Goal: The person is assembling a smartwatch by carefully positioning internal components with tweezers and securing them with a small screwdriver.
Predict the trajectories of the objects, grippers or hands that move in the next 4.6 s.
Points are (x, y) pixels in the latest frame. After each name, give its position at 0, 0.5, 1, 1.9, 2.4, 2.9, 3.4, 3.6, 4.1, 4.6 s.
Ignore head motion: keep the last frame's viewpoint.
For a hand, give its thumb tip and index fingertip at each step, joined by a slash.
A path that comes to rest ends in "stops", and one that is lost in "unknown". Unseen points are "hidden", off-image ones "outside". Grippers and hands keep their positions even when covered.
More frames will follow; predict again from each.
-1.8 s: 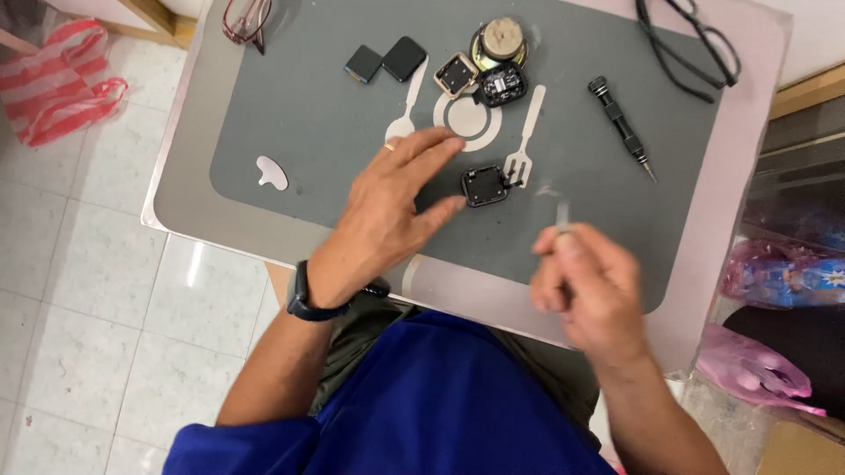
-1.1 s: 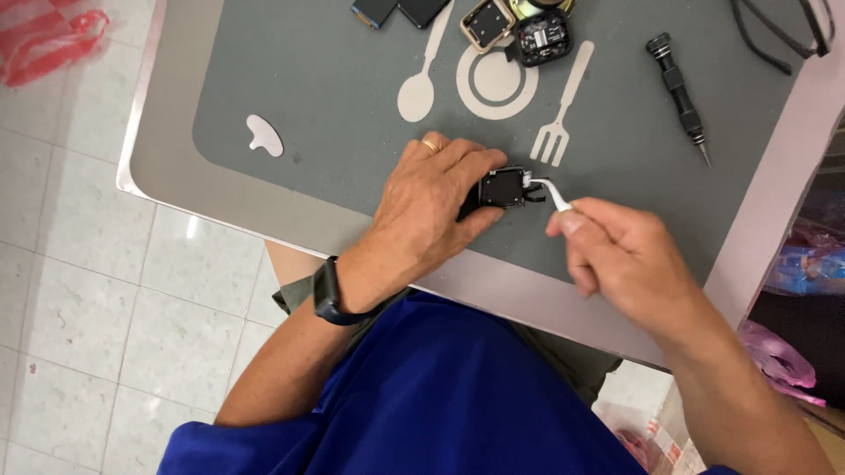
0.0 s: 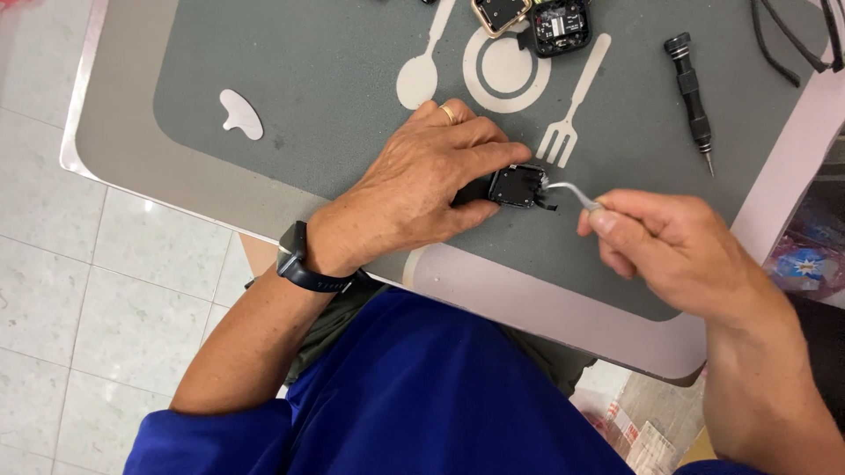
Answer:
curved metal tweezers: (593, 207) (587, 211) (590, 213) (556, 216) (580, 209) (584, 205) (579, 206) (580, 205) (578, 206) (585, 208)
right hand: (598, 218)/(583, 245) (595, 227)/(575, 254) (593, 226)/(578, 244) (554, 223)/(532, 241) (585, 215)/(571, 247) (590, 209)/(576, 242) (583, 211)/(570, 242) (587, 211)/(573, 243) (585, 212)/(570, 242) (591, 211)/(578, 245)

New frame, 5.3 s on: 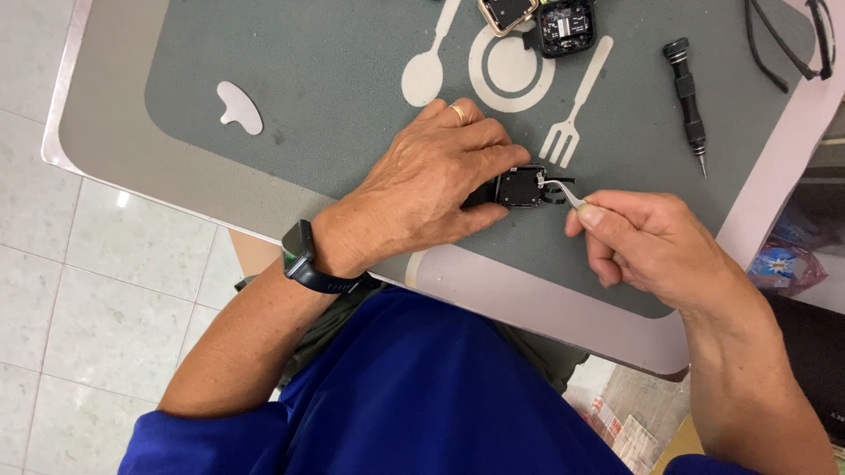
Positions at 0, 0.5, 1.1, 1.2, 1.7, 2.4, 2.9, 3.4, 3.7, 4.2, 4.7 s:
black open smartwatch case with flex cables: (520, 186) (520, 186) (519, 187) (520, 187) (517, 154) (514, 157) stops
curved metal tweezers: (578, 203) (576, 204) (574, 203) (575, 203) (562, 197) (589, 210) (563, 249) (601, 221) (599, 246) stops
black precision screwdriver: (688, 103) (688, 103) (688, 103) (688, 103) (688, 103) (688, 103) (688, 103) (688, 103) (664, 85) (736, 22) (728, 59)
tiny silver metal bracket: (541, 179) (538, 182) (537, 180) (539, 180) (521, 165) (538, 180) hidden hidden hidden hidden hidden
left hand: (508, 210)/(526, 155) (507, 210)/(524, 155) (506, 210)/(526, 156) (508, 211)/(527, 156) (515, 177)/(515, 131) (512, 188)/(500, 133) (532, 223)/(534, 203) (482, 111)/(495, 93) (473, 88)/(490, 94) (482, 84)/(486, 75) (501, 52)/(496, 49)
right hand: (584, 209)/(569, 241) (580, 211)/(567, 241) (580, 210)/(566, 243) (581, 209)/(568, 242) (565, 205)/(548, 237) (594, 214)/(571, 250) (566, 248)/(565, 296) (593, 205)/(622, 182) (663, 93)/(667, 80) (740, 9)/outside (712, 44)/outside

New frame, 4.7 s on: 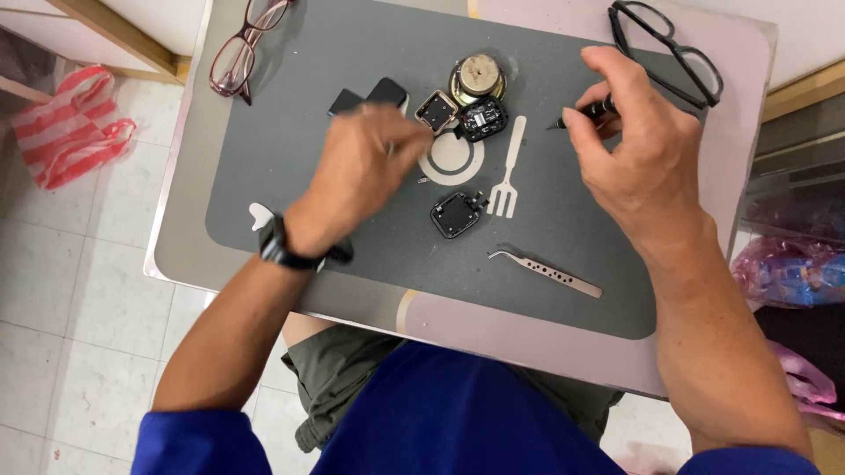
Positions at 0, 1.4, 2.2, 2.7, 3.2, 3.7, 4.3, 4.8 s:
black precision screwdriver: (594, 112) (635, 119) (564, 201) (567, 201) (565, 202) (541, 209) (536, 221) (532, 228)
left hand: (434, 141)/(431, 140) (393, 220)/(393, 229) (433, 225)/(436, 223) (402, 210)/(420, 197) (399, 207)/(417, 194) (416, 223)/(431, 192) (440, 245)/(441, 202) (445, 245)/(447, 206)
right hand: (581, 104)/(588, 61) (627, 94)/(676, 75) (558, 179)/(592, 159) (563, 179)/(597, 159) (564, 181)/(595, 159) (551, 198)/(577, 162) (538, 206)/(565, 176) (528, 212)/(553, 183)

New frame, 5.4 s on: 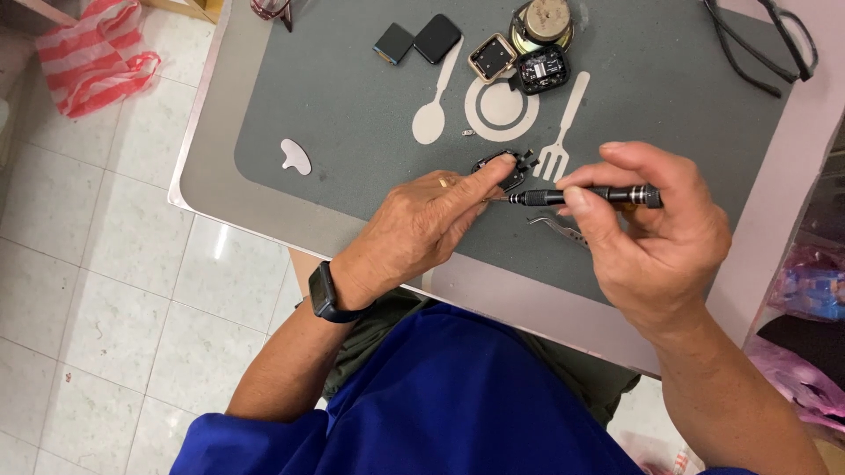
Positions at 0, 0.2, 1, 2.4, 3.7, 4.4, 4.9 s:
black precision screwdriver: (581, 197) (570, 203) (639, 161) (662, 145) (664, 145) (661, 143) (672, 140)
left hand: (485, 202)/(501, 160) (472, 196)/(502, 163) (462, 143)/(445, 143) (504, 172)/(502, 184) (411, 174)/(433, 198) (393, 170)/(408, 179) (421, 162)/(441, 177)
right hand: (578, 186)/(610, 152) (548, 195)/(592, 160) (627, 150)/(699, 111) (651, 133)/(726, 93) (655, 136)/(730, 92) (662, 132)/(716, 90) (675, 125)/(669, 131)

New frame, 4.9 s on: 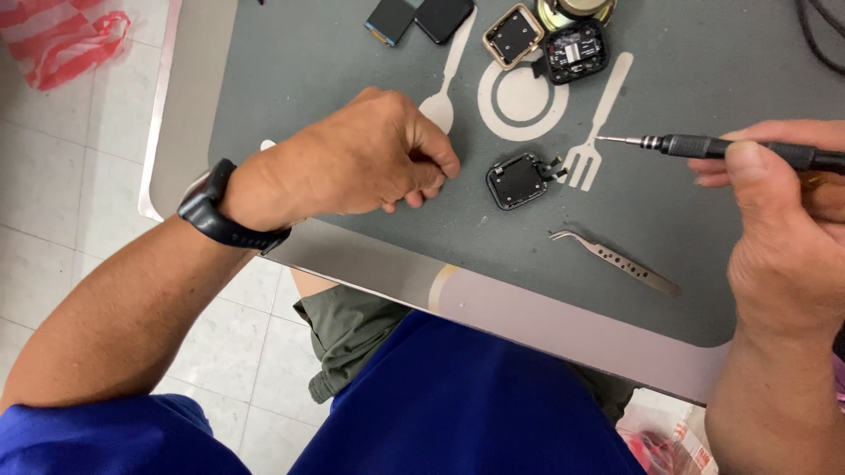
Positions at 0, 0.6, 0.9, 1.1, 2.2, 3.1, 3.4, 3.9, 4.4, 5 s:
black open smartwatch case with flex cables: (516, 181) (516, 181) (516, 181) (516, 181) (516, 181) (481, 216) (481, 216) (483, 215) (484, 218) (476, 222)
black precision screwdriver: (737, 150) (744, 151) (765, 158) (782, 160) (775, 168) (688, 166) (683, 175) (653, 212) (627, 225) (630, 226)
left hand: (430, 175)/(453, 192) (421, 169)/(430, 146) (387, 153)/(402, 174) (388, 158)/(396, 190) (545, 211)/(515, 129) (471, 267)/(477, 192) (500, 262)/(487, 210) (497, 252)/(489, 216) (503, 233)/(502, 207) (488, 238)/(489, 224)
right hand: (745, 133)/(733, 138) (760, 139)/(761, 129) (765, 145)/outside (771, 142)/outside (745, 150)/outside (684, 152)/(690, 147) (677, 163)/(699, 140) (627, 212)/(705, 158) (596, 206)/(653, 173) (599, 209)/(659, 177)

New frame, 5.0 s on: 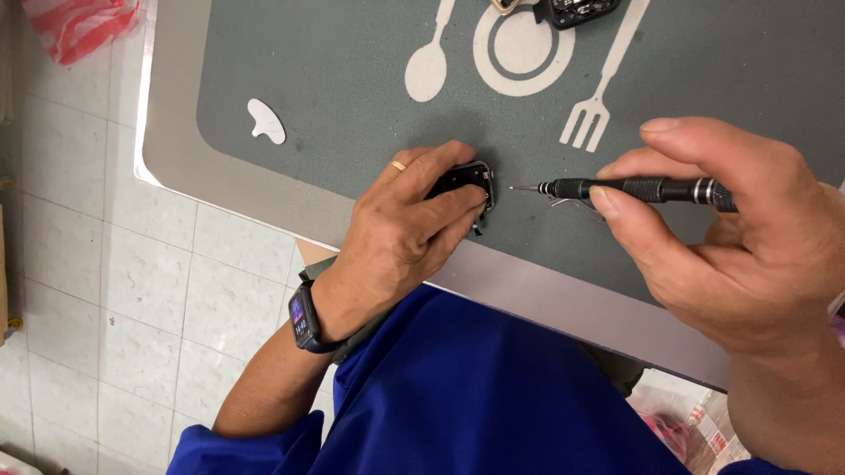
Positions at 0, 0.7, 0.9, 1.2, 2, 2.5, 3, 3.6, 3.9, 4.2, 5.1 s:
black precision screwdriver: (631, 190) (590, 199) (581, 196) (578, 194) (555, 205) (554, 212) (560, 207) (557, 196) (564, 196) (560, 200) (567, 197)
tiny silver metal bracket: (482, 196) (465, 200) (457, 211) stops
left hand: (477, 205)/(480, 190) (466, 207)/(465, 186) (486, 231)/(463, 178) (486, 222)/(466, 178) (482, 221)/(467, 167) (479, 219)/(468, 180) (477, 221)/(467, 193) (440, 199)/(453, 184) (450, 199)/(454, 178) (456, 199)/(460, 175) (469, 230)/(461, 182)
right hand: (598, 172)/(665, 132) (560, 178)/(607, 148) (555, 177)/(595, 149) (555, 177)/(591, 149) (537, 187)/(564, 163) (536, 193)/(559, 169) (538, 187)/(562, 155) (533, 176)/(561, 148) (544, 172)/(574, 148) (542, 179)/(567, 151) (548, 176)/(575, 144)

